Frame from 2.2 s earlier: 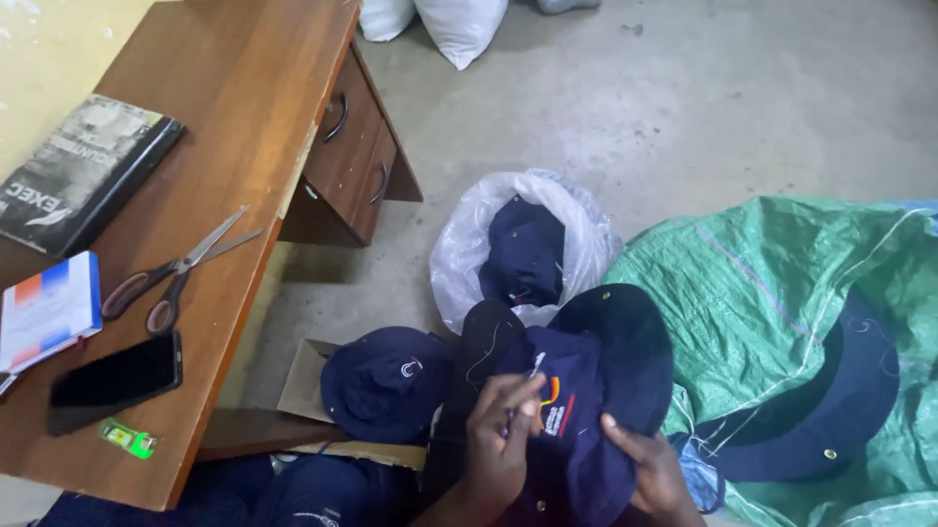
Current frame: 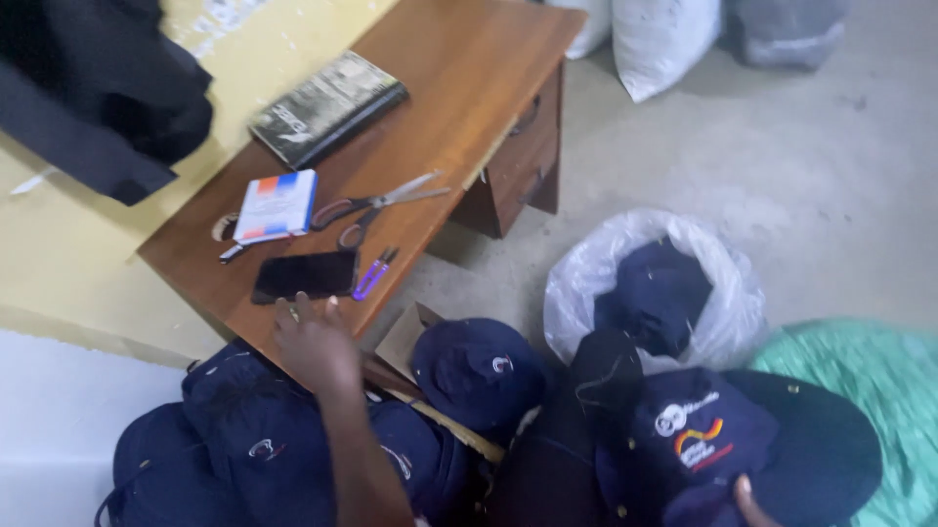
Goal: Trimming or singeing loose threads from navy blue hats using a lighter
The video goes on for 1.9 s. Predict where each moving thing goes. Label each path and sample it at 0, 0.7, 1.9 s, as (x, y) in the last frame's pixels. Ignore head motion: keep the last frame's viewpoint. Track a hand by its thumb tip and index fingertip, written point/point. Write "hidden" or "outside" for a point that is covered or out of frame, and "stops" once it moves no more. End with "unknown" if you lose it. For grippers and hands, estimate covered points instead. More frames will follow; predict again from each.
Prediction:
navy bucket hat with DW Akademie and Sikika logos: (718, 446) (707, 425) (750, 437)
green lighter: (295, 312) (602, 379) (710, 400)
left hand: (335, 306)/(311, 296) (566, 386)/(573, 367) (670, 402)/(656, 432)
right hand: (744, 474)/(709, 464) (688, 490)/(704, 458) (697, 498)/(704, 473)

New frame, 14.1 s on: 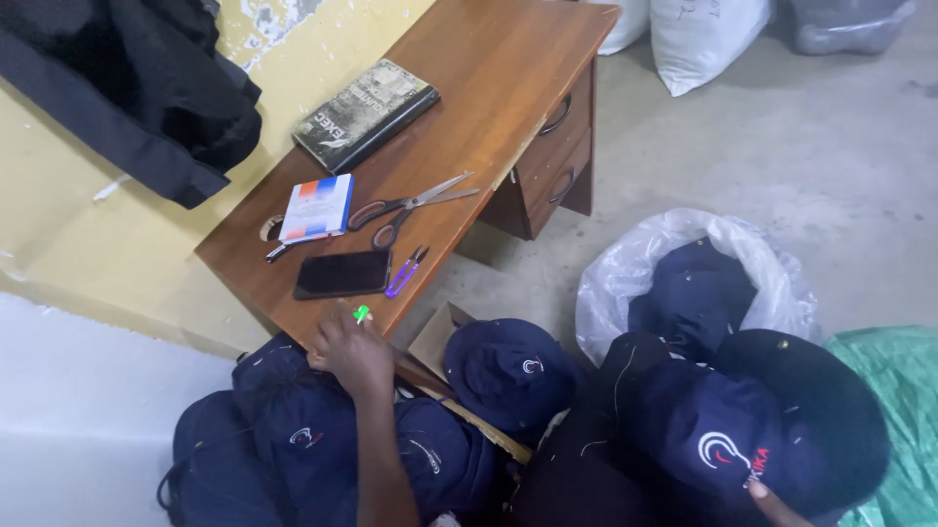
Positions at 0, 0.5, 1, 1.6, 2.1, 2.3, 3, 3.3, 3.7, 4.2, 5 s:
navy bucket hat with DW Akademie and Sikika logos: hidden (741, 425) (776, 413) (783, 412) (774, 415) stops
purple thread snips: (406, 272) (518, 339) (681, 435) (680, 420) (677, 417) (674, 413) (670, 407) (677, 408) (682, 408) (673, 403) hidden
left hand: (369, 321)/(345, 303) (447, 308)/(457, 281) (688, 454)/(713, 421) (687, 438)/(711, 418) (682, 436)/(705, 417) (681, 435)/(704, 417) (686, 432)/(706, 422) (692, 432)/(714, 420) (694, 426)/(717, 420) (689, 415)/(705, 390) (652, 370)/(668, 365)

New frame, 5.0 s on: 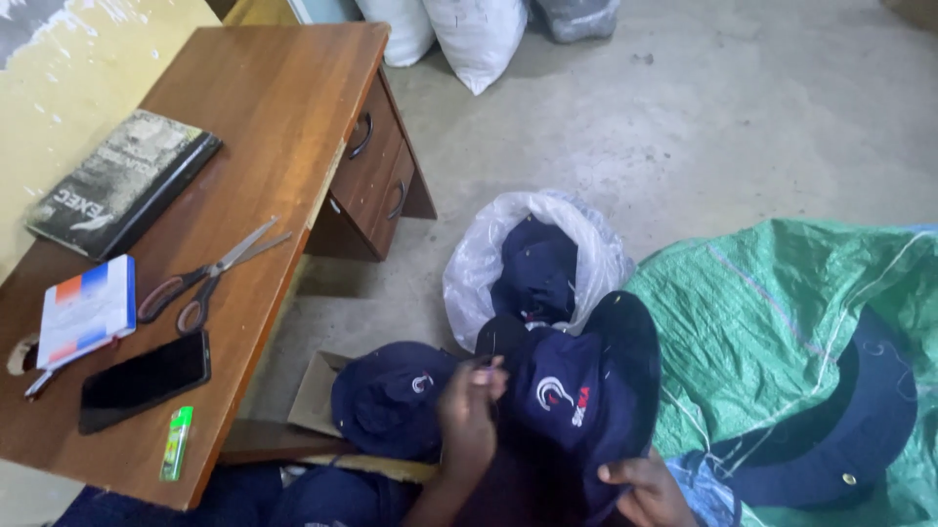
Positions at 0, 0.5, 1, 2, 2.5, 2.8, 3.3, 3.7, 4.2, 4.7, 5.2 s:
navy bucket hat with DW Akademie and Sikika logos: (579, 398) (539, 356) (487, 385) (402, 420) (420, 377) (413, 381) (397, 393) (401, 381) stops
purple thread snips: hidden hidden (497, 419) hidden hidden hidden hidden hidden hidden (513, 301) (495, 320)
navy bucket hat with Sikika logo: (535, 271) (535, 271) (535, 271) (535, 271) (535, 271) (535, 271) (535, 271) (535, 271) (545, 269) (542, 235) (641, 299)
left hand: (492, 380)/(506, 368) (508, 406)/(499, 398) (484, 427)/(485, 413) (451, 336)/(449, 330) (431, 381)/(433, 368) (395, 390)/(390, 394) (347, 384)/(351, 395) (470, 329)/(478, 323) (533, 290)/(528, 289) (504, 275)/(510, 274) (509, 304)/(512, 297)
right hand: (606, 477)/(588, 423) (598, 428)/(581, 406) (587, 423)/(598, 399) (556, 427)/(550, 419) (568, 391)/(559, 394) (569, 387)/(562, 391) (572, 390)/(564, 394) (544, 361)/(534, 364) (567, 355)/(560, 353) (600, 311)/(561, 328) (669, 322)/(660, 315)

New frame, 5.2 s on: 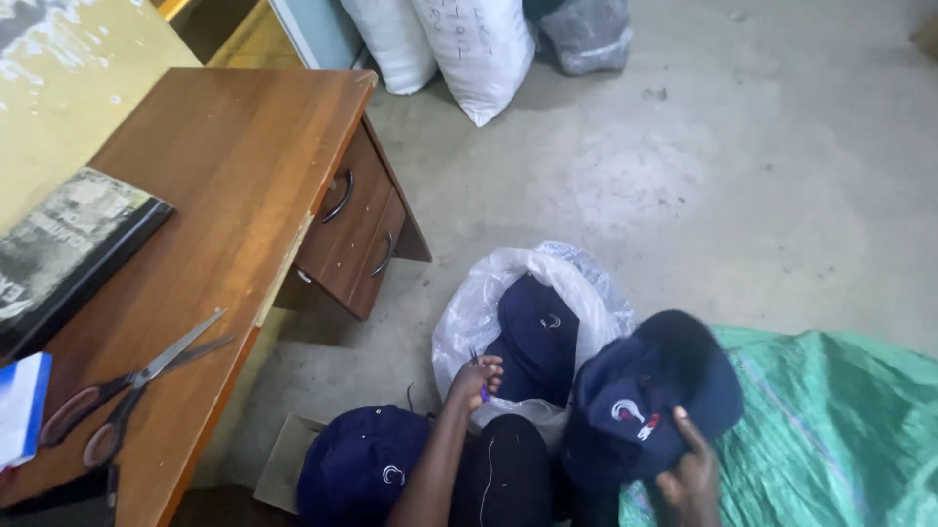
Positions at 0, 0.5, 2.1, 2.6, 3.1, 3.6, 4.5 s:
purple thread snips: (482, 386) hidden hidden hidden outside outside outside
navy bucket hat with Sikika logo: (649, 403) (637, 372) outside outside outside outside outside
navy bucket hat with Sikika logo: (536, 337) (531, 323) (549, 486) hidden hidden hidden hidden
left hand: (499, 369)/(502, 359) (520, 323)/(523, 329) outside outside/(483, 507) outside outside outside
right hand: (681, 421)/(671, 406) (674, 421)/(660, 418) outside/(831, 516) outside outside outside outside

